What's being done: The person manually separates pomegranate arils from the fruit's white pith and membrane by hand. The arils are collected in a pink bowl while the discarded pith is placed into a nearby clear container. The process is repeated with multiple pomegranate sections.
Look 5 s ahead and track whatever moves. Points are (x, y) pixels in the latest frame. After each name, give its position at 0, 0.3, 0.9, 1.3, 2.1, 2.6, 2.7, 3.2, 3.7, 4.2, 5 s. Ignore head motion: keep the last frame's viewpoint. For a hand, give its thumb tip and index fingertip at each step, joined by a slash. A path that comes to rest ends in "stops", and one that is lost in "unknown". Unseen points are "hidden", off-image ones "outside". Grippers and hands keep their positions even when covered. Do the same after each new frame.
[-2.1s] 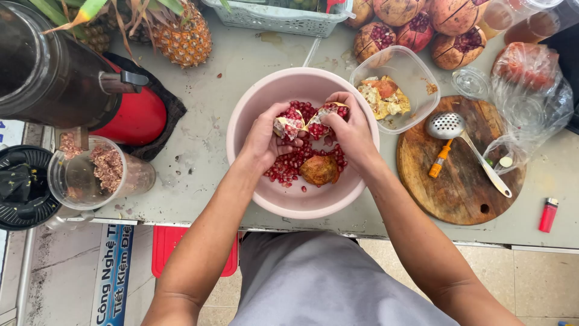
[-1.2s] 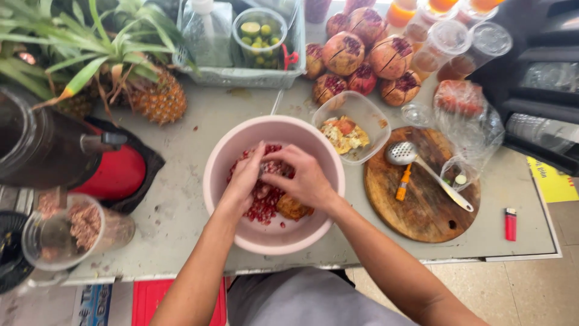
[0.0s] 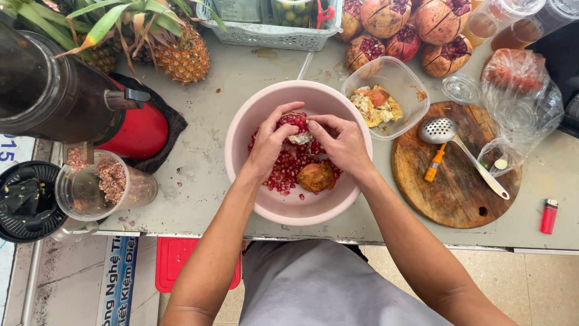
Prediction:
left hand: (294, 128)/(303, 106) (295, 132)/(302, 104) (313, 130)/(298, 109) (309, 124)/(302, 108) (305, 138)/(301, 93) (310, 138)/(302, 92) (309, 138)/(302, 92) (313, 145)/(305, 102) (309, 142)/(308, 103) (309, 124)/(301, 102) (301, 129)/(308, 111)
right hand: (311, 124)/(308, 120) (315, 124)/(307, 126) (313, 127)/(308, 117) (314, 125)/(307, 123) (314, 119)/(310, 119) (321, 117)/(308, 117) (320, 118)/(308, 117) (318, 118)/(313, 119) (317, 118)/(315, 114) (320, 120)/(319, 112) (327, 112)/(320, 111)

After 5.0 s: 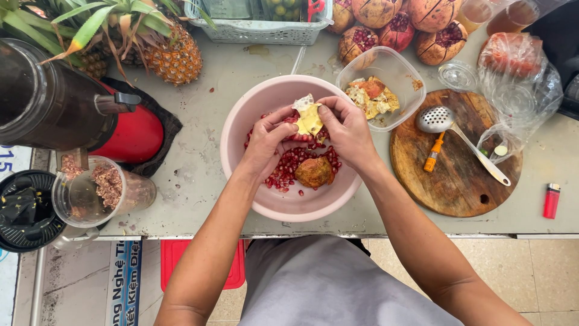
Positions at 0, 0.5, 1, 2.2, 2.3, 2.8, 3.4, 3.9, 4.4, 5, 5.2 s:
yellowish piece of pomegranate pith: (308, 116) (376, 81) (375, 75) stops
left hand: (294, 125)/(301, 107) (293, 136)/(300, 103) (280, 121)/(290, 98) (284, 115)/(287, 100) (285, 116)/(287, 101) (284, 114)/(287, 107) (290, 118)/(287, 105) (300, 129)/(291, 104) stops
right hand: (319, 107)/(313, 107) (394, 75)/(397, 64) (324, 114)/(324, 115) (293, 130)/(298, 118) (298, 126)/(301, 118) (364, 86)/(367, 76) (306, 115)/(301, 114) (308, 112)/(304, 113) (308, 115)/(305, 114) (304, 122)/(304, 110) (308, 115)/(304, 111)

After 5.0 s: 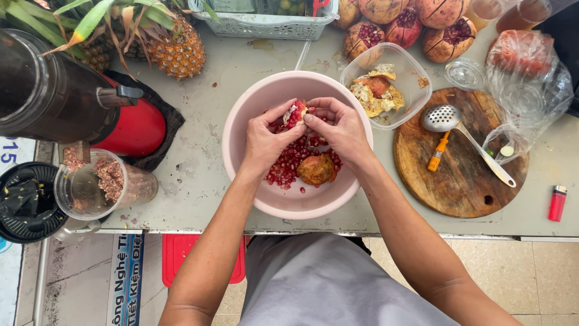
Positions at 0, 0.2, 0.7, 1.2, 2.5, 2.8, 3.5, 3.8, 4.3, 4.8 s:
pomegranate section with red arils and white pith: (295, 113) (293, 114) (296, 114) (295, 115) (301, 124) (303, 127) (306, 128) (303, 121) (302, 120) (297, 114)
left hand: (303, 126)/(296, 99) (300, 125)/(294, 98) (303, 127)/(297, 100) (293, 124)/(293, 100) (303, 134)/(302, 98) (304, 139)/(304, 96) (304, 141)/(310, 97) (296, 132)/(297, 90) (301, 129)/(297, 90) (295, 120)/(296, 108)
right hand: (308, 117)/(308, 106) (313, 111)/(308, 107) (315, 109)/(308, 111) (315, 111)/(310, 102) (310, 123)/(309, 107) (314, 117)/(315, 109) (322, 122)/(322, 110) (344, 103)/(340, 105) (309, 127)/(309, 102) (306, 114)/(306, 99)

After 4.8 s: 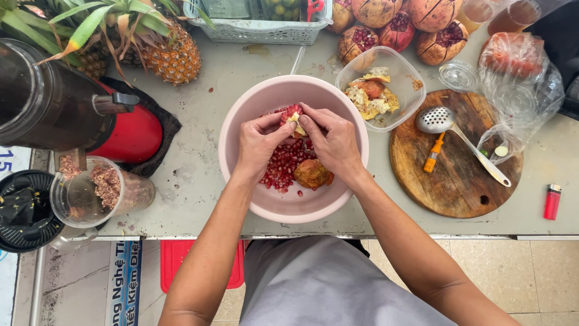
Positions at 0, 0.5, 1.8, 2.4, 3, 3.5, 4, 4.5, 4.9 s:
pomegranate section with red arils and white pith: (293, 119) (295, 121) (281, 114) (287, 115) (295, 121) (299, 122) (300, 123) (300, 118) (296, 116)
left hand: (292, 125)/(293, 113) (292, 125)/(292, 114) (268, 115)/(279, 101) (278, 115)/(282, 103) (298, 132)/(297, 111) (301, 133)/(298, 110) (300, 133)/(292, 106) (289, 120)/(293, 109) (284, 118)/(294, 108)
right hand: (302, 118)/(302, 103) (308, 115)/(303, 105) (312, 135)/(304, 93) (365, 93)/(370, 68) (305, 117)/(303, 108) (309, 115)/(305, 110) (312, 116)/(306, 115) (319, 109)/(306, 108) (309, 119)/(305, 106)

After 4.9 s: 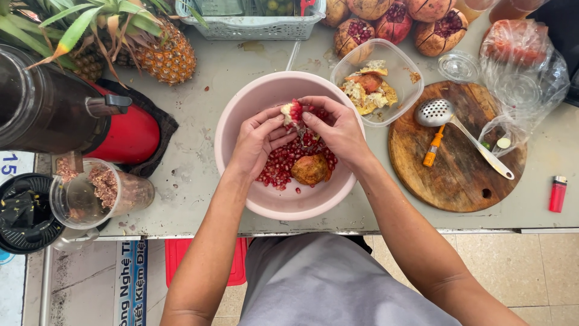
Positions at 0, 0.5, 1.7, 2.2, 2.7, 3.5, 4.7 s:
right hand: (304, 117)/(300, 104) (300, 119)/(300, 109) (304, 114)/(301, 114) (310, 107)/(303, 114) (309, 109)/(302, 120) (308, 110)/(300, 117) (294, 124)/(297, 105)

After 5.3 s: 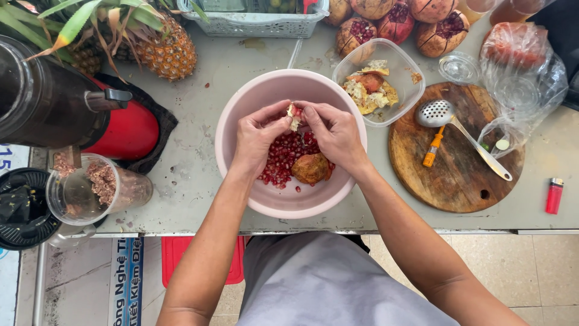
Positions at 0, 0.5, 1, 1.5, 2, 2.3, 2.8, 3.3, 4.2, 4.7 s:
left hand: (288, 120)/(289, 102) (288, 124)/(293, 110) (289, 123)/(293, 112) (284, 120)/(290, 111) (284, 119)/(288, 112) (283, 120)/(289, 113) (272, 115)/(281, 110) (292, 121)/(290, 103) (285, 118)/(287, 99) (295, 126)/(295, 102)
right hand: (304, 110)/(297, 100) (298, 116)/(296, 104) (299, 118)/(301, 104) (307, 111)/(303, 94) (297, 121)/(297, 102) (311, 114)/(302, 96) (300, 122)/(298, 98) (302, 113)/(300, 103) (309, 108)/(301, 99) (307, 113)/(304, 99)

